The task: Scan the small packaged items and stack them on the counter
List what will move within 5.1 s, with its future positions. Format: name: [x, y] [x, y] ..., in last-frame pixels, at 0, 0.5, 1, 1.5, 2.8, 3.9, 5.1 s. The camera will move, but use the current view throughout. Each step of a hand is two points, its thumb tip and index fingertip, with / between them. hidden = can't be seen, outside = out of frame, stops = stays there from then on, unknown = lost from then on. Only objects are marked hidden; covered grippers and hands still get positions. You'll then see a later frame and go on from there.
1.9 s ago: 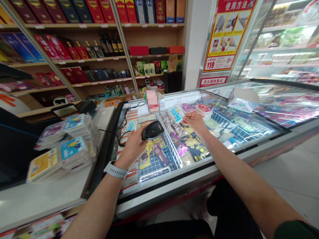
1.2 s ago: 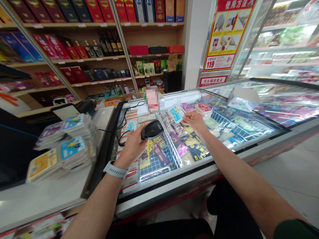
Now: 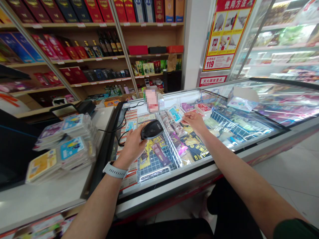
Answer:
small blue-label pack: [175, 114] [175, 114] [175, 114] [176, 114] [173, 112] [55, 147] hidden
right hand: [180, 117]/[184, 116] [180, 117]/[184, 116] [180, 117]/[184, 115] [181, 117]/[184, 116] [180, 114]/[182, 113] [53, 160]/[56, 159] [23, 174]/[27, 175]

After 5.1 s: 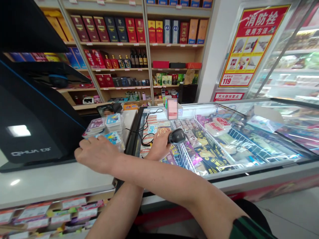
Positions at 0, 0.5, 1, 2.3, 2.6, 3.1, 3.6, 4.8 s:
small red-label pack: [212, 127] [212, 127] [212, 127] hidden hidden hidden hidden [199, 136]
right hand: [84, 153]/[84, 154] [101, 143]/[102, 145] [154, 128]/[157, 126] [211, 127]/[212, 125] [210, 130]/[213, 125] [212, 130]/[210, 127] [209, 127]/[208, 124] [203, 131]/[199, 130]

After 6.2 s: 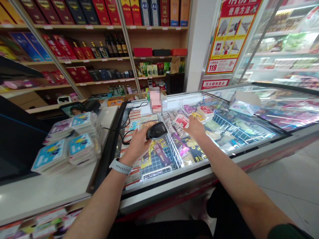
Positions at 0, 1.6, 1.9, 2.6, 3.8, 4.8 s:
small red-label pack: [181, 122] [179, 117] [178, 117] [173, 116] stops
right hand: [184, 128]/[189, 119] [184, 119]/[184, 121] unknown

